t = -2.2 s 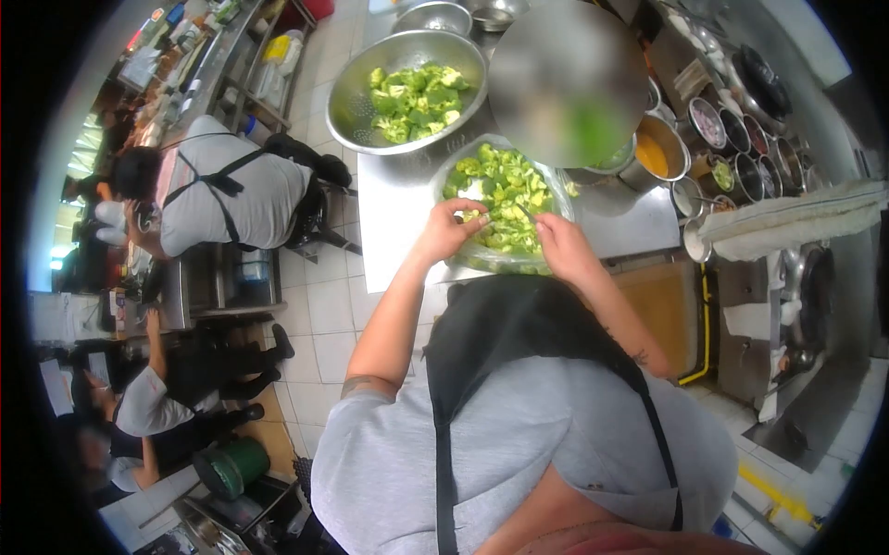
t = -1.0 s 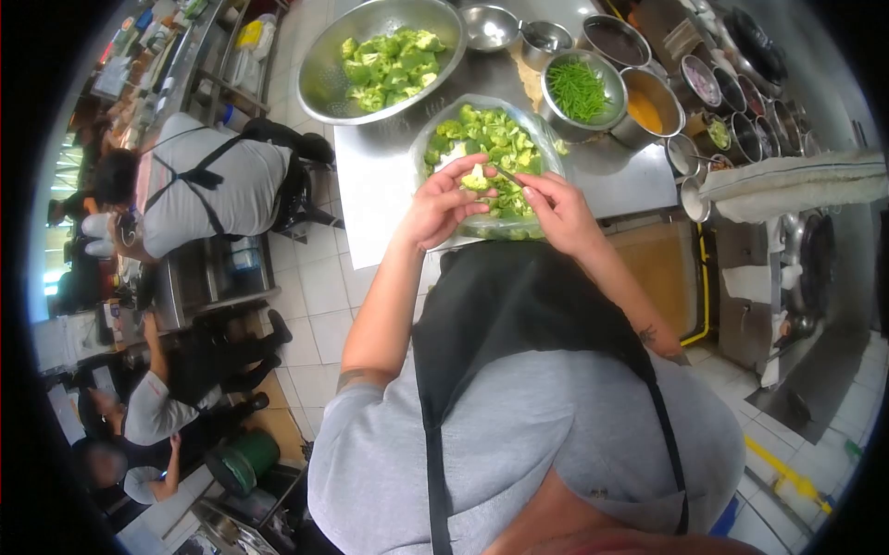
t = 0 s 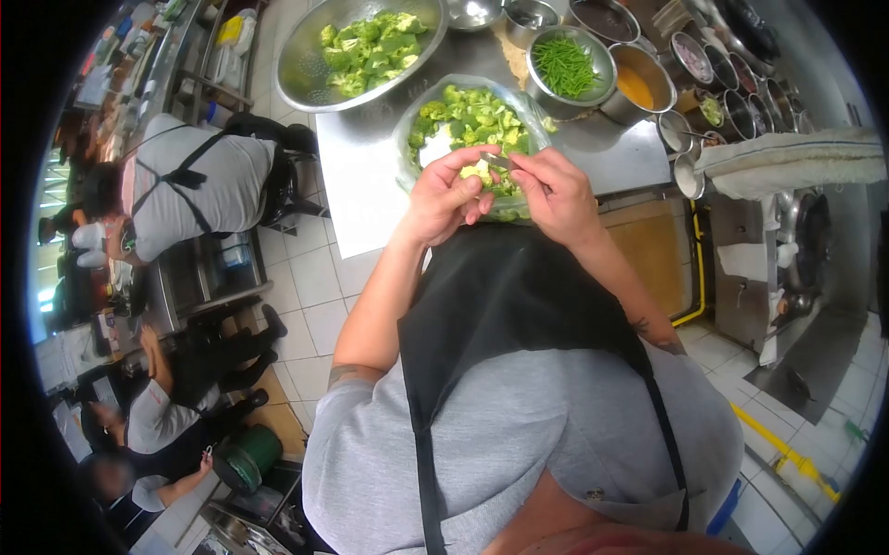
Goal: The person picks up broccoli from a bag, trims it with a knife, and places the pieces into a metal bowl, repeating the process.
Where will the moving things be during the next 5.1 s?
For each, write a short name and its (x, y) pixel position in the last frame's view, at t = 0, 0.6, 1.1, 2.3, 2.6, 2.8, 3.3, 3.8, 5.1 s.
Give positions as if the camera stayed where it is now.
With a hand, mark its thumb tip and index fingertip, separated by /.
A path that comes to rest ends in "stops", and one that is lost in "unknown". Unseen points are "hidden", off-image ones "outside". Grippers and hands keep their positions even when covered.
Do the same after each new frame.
small knife with wooden handle: (504, 164) (505, 179) (505, 176) (506, 168) (509, 165) (507, 160) (529, 154) (522, 154) (499, 183)
broccoli floret with pale stem: (476, 172) (474, 175) (479, 177) (482, 173) (485, 171) (441, 140) hidden hidden hidden
left hand: (479, 177)/(495, 149) (481, 195)/(491, 158) (490, 198)/(492, 158) (490, 188)/(499, 157) (478, 171)/(497, 149) (459, 148)/(452, 130) (445, 159)/(441, 149) (435, 169)/(437, 163) (476, 189)/(484, 151)
right hand: (516, 176)/(513, 160) (521, 189)/(511, 179) (519, 184)/(511, 173) (512, 179)/(508, 165) (509, 176)/(504, 161) (509, 171)/(503, 158) (528, 156)/(529, 151) (521, 158)/(524, 152) (510, 189)/(509, 180)

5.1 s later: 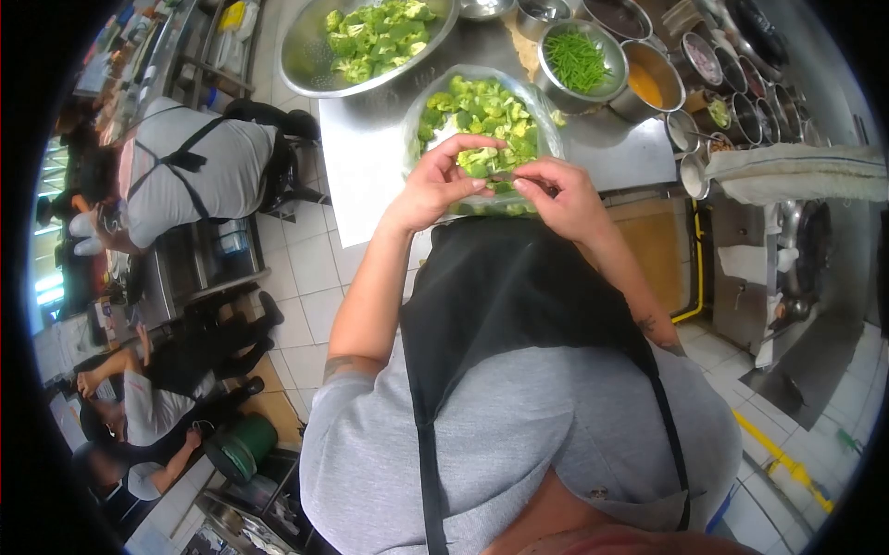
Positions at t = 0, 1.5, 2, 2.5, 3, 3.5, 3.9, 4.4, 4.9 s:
small knife with wooden handle: (508, 176) (522, 167) (520, 161) (517, 164) (521, 155) (517, 170) (519, 153) (515, 168) (527, 150)
large broccoli floret: (475, 169) (484, 163) (482, 160) (480, 167) (461, 153) (483, 159) (488, 164) (484, 160) (498, 157)
left hand: (485, 182)/(494, 143) (504, 183)/(501, 142) (506, 178)/(497, 146) (507, 174)/(498, 152) (485, 161)/(469, 130) (493, 184)/(492, 139) (504, 186)/(492, 148) (507, 177)/(499, 146) (500, 164)/(500, 133)
right hand: (519, 183)/(518, 174) (526, 173)/(526, 163) (521, 167)/(527, 154) (516, 172)/(520, 161) (526, 159)/(527, 156) (520, 174)/(519, 165) (523, 161)/(526, 153) (517, 175)/(516, 165) (530, 156)/(531, 148)

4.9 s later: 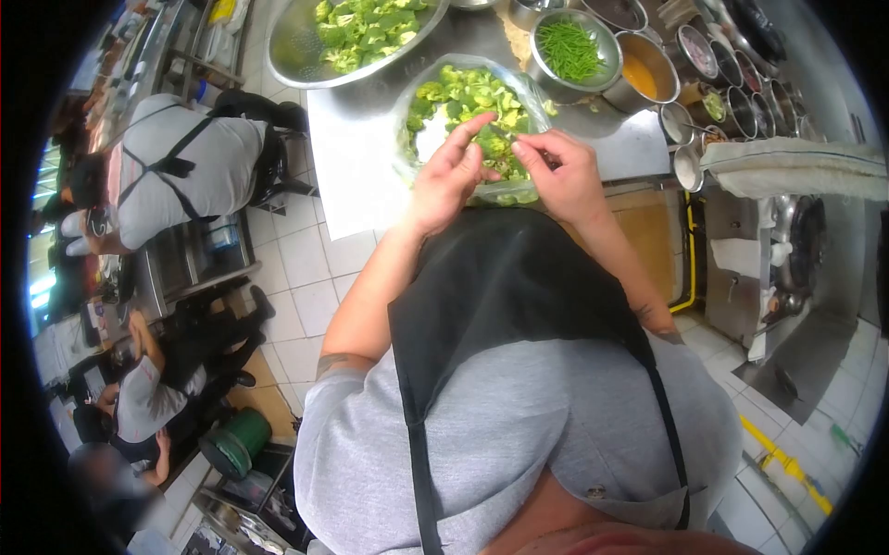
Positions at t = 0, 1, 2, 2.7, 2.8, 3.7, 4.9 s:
small knife with wooden handle: (518, 140) (510, 155) (510, 148) (495, 133) (500, 141) (499, 141) (616, 249)
left hand: (489, 154)/(490, 122) (474, 148)/(486, 118) (476, 142)/(487, 117) (488, 155)/(487, 120) (485, 154)/(484, 116) (488, 171)/(497, 131) (417, 135)/(415, 118)
right hand: (521, 146)/(521, 138) (508, 159)/(507, 154) (512, 153)/(512, 145) (507, 157)/(494, 127) (506, 161)/(492, 130) (501, 156)/(495, 142) (500, 317)/(490, 294)

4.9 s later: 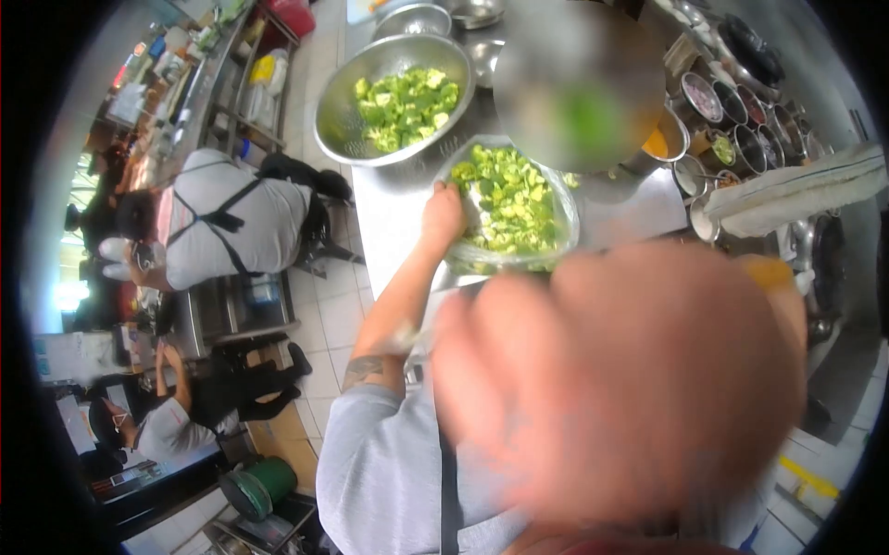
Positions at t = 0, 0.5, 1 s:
small knife with wooden handle: (597, 302) (650, 326) (529, 196)
left hand: (454, 211)/(452, 195) (461, 214)/(458, 197) (495, 219)/(491, 200)
right hand: (519, 352)/(512, 338) (479, 402)/(485, 394) (529, 194)/(532, 194)

